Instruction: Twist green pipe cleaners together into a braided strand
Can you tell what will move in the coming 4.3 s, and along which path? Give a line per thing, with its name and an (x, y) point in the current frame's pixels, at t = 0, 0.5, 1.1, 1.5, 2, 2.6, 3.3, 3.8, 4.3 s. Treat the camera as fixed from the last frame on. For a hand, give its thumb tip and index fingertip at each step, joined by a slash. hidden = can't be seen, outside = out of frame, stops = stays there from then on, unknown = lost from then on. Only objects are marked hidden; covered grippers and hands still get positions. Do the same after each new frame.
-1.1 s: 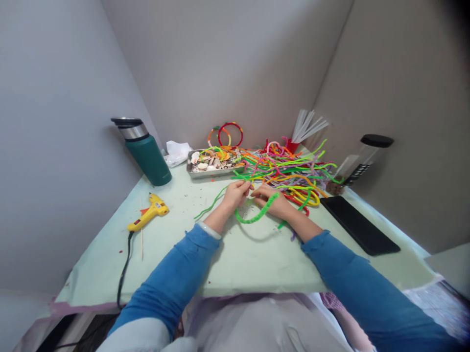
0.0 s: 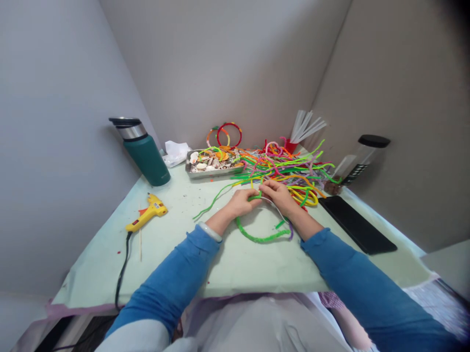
headband partly wrapped in green pipe cleaner: (242, 230) (242, 230) (244, 224) (240, 217) (241, 218) (244, 213) (241, 215) (238, 216) (238, 220)
left hand: (261, 201)/(259, 202) (262, 199)/(262, 194) (257, 187)/(258, 188) (255, 186)/(252, 193) (254, 186)/(252, 193) (243, 177)/(244, 182) unknown
right hand: (261, 186)/(263, 191) (259, 187)/(262, 192) (261, 185)/(262, 192) (256, 193)/(257, 197) (258, 192)/(263, 199) (254, 210)/(250, 210) (262, 185)/(261, 174) (258, 192)/(254, 185) (257, 192)/(256, 188)

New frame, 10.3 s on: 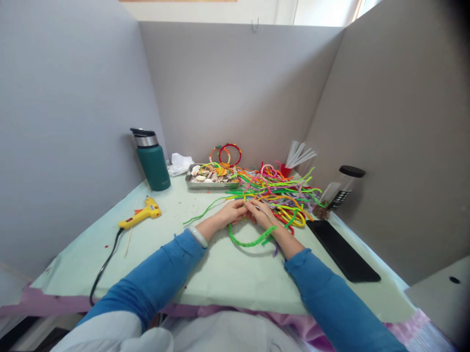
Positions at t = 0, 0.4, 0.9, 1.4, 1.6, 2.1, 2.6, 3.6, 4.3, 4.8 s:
left hand: (251, 209)/(249, 212) (250, 205)/(248, 212) (247, 204)/(245, 208) (247, 203)/(243, 204) (248, 202)/(243, 203) (247, 203)/(245, 207) (246, 205)/(247, 204) (247, 203)/(248, 204) (248, 208)/(251, 209) (246, 205)/(246, 209)

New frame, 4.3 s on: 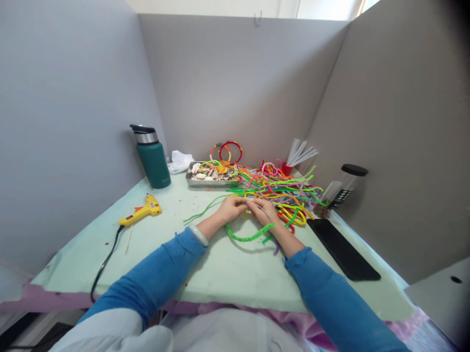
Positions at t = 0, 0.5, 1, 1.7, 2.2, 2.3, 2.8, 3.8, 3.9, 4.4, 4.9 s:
left hand: (249, 206)/(252, 207) (247, 203)/(247, 207) (247, 199)/(243, 208) (246, 201)/(245, 200) (246, 200)/(244, 201) (246, 200)/(244, 202) (246, 201)/(245, 207) (248, 200)/(242, 208) (248, 200)/(242, 208) (248, 203)/(242, 209) (249, 208)/(246, 209)

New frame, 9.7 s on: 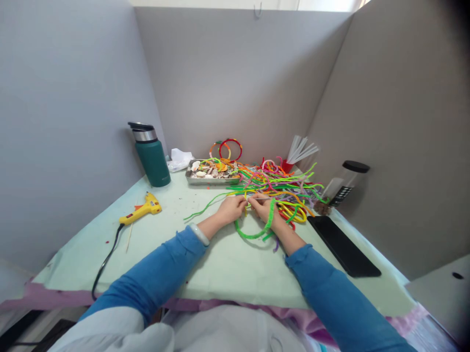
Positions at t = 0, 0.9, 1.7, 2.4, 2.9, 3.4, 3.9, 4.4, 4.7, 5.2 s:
thin green pipe cleaners: (208, 203) (208, 203) (208, 203) (208, 203) (208, 203) (208, 203) (208, 203) (208, 203) (207, 207) (240, 192)
left hand: (247, 202)/(246, 208) (248, 199)/(247, 208) (249, 198)/(244, 208) (248, 196)/(242, 204) (248, 196)/(242, 205) (247, 197)/(244, 206) (248, 200)/(248, 209) (245, 198)/(245, 205) (235, 192)/(232, 196) (235, 191)/(235, 198)

